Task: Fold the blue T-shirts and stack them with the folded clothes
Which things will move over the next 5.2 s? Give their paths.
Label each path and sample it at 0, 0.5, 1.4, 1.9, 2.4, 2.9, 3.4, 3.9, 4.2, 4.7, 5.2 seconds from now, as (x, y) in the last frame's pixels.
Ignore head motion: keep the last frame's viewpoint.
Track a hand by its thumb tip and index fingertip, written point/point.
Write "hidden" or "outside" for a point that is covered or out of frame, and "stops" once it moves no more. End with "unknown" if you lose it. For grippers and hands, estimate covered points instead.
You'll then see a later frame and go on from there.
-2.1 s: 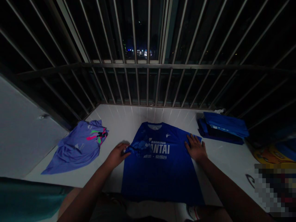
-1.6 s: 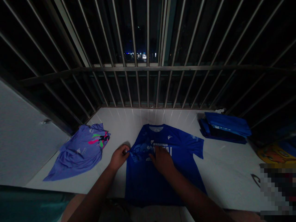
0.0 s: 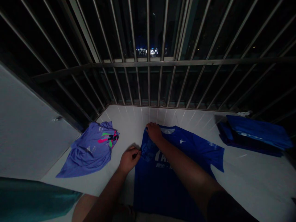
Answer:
left hand: (140, 152)/(139, 157) (140, 150)/(136, 156) (189, 128)/(193, 137) (191, 137)/(191, 131) (200, 168)/(203, 170) (156, 136)/(158, 134) (148, 129)/(145, 130) (147, 130)/(147, 130) (147, 129)/(147, 129) (150, 129)/(147, 130) (144, 142)/(144, 143)
right hand: (147, 131)/(145, 128) (162, 160)/(162, 147) (189, 159)/(187, 155) (208, 168)/(201, 161) (207, 169)/(201, 166) (202, 153)/(199, 153) (187, 130)/(187, 132) (186, 131)/(189, 132) (189, 131)/(189, 133) (190, 131)/(189, 132) (199, 145)/(197, 146)

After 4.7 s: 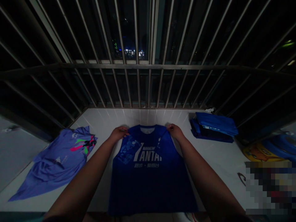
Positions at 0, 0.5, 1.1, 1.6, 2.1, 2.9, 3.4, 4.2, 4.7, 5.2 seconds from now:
blue marathon T-shirt: (150, 168) (150, 173) (150, 173) (150, 173) (149, 173) (150, 178) stops
left hand: (130, 131)/(128, 131) (124, 145)/(124, 145) (125, 139)/(125, 139) (127, 142)/(124, 139) (123, 140)/(124, 140) (119, 158)/(120, 157) (120, 150)/(120, 146) (108, 145)/(107, 148) stops
right hand: (167, 129)/(167, 130) (174, 141)/(173, 142) (170, 137)/(169, 137) (167, 140)/(166, 138) (171, 139)/(168, 138) (178, 155)/(173, 153) (180, 144)/(177, 144) (195, 158)/(198, 151) stops

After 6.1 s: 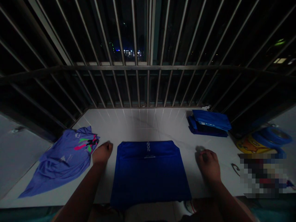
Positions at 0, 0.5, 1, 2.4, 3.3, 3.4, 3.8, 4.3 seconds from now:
left hand: (110, 143)/(110, 146) (111, 144)/(110, 146) (110, 143)/(110, 145) (110, 143)/(110, 145) (111, 143)/(110, 146) (111, 143)/(110, 145) (120, 153)/(119, 150) (127, 145)/(125, 146)
right hand: (198, 154)/(200, 153) (197, 154)/(198, 154) (197, 154)/(198, 154) (197, 154)/(199, 155) (199, 153)/(199, 154) (199, 153)/(200, 154) (181, 157)/(180, 152) (170, 141)/(172, 143)

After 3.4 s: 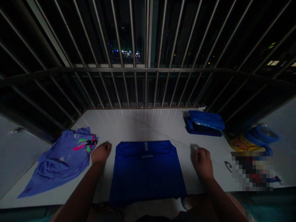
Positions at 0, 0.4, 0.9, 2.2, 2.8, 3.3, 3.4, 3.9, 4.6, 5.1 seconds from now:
blue marathon T-shirt: (147, 171) (148, 170) (147, 170) (148, 166) stops
left hand: (109, 143)/(108, 146) (119, 153)/(118, 150) (126, 145)/(124, 146) (128, 148)/(129, 151) (130, 137)/(132, 135) (127, 134)/(129, 133) (127, 144)/(129, 142) (109, 164)/(110, 158) (155, 146)/(153, 144) (153, 141)/(154, 140)
right hand: (194, 151)/(195, 152) (178, 156)/(177, 151) (167, 140)/(169, 142) (162, 145)/(162, 146) (157, 139)/(156, 136) (167, 132)/(166, 131) (171, 139)/(169, 137) (183, 161)/(182, 154) (166, 133)/(164, 132) (168, 131)/(167, 131)

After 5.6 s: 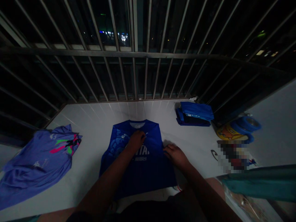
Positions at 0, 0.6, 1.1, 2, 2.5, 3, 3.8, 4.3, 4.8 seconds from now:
left hand: (144, 137)/(145, 137) (146, 140)/(147, 136) (105, 154)/(108, 149) (114, 128)/(115, 126) (128, 137)/(132, 137) (123, 130)/(127, 129) (105, 156)/(107, 152) (104, 158)/(110, 153) (120, 144)/(120, 136)
right hand: (165, 153)/(163, 151) (168, 153)/(163, 150) (172, 154)/(166, 151) (156, 129)/(154, 127) (153, 131)/(153, 132) (155, 130)/(154, 128) (130, 137)/(131, 138) (133, 138)/(134, 139) (142, 138)/(142, 139)

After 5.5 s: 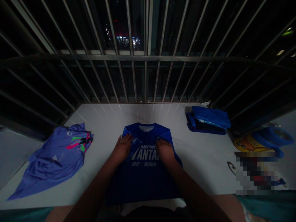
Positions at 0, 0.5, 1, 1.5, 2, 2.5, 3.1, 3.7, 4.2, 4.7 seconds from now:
left hand: (130, 144)/(133, 137) (133, 143)/(135, 136) (126, 130)/(127, 127) (133, 128)/(132, 127) (128, 137)/(128, 138) (125, 135)/(127, 133) (124, 128)/(124, 129) (119, 160)/(122, 159) (120, 150)/(119, 147) (120, 149)/(119, 143)
right hand: (157, 145)/(157, 145) (156, 146)/(156, 145) (165, 129)/(166, 129) (158, 126)/(157, 125) (163, 137)/(162, 137) (167, 133)/(167, 132) (168, 127)/(166, 126) (175, 153)/(171, 152) (172, 145)/(174, 143) (172, 145)/(173, 142)

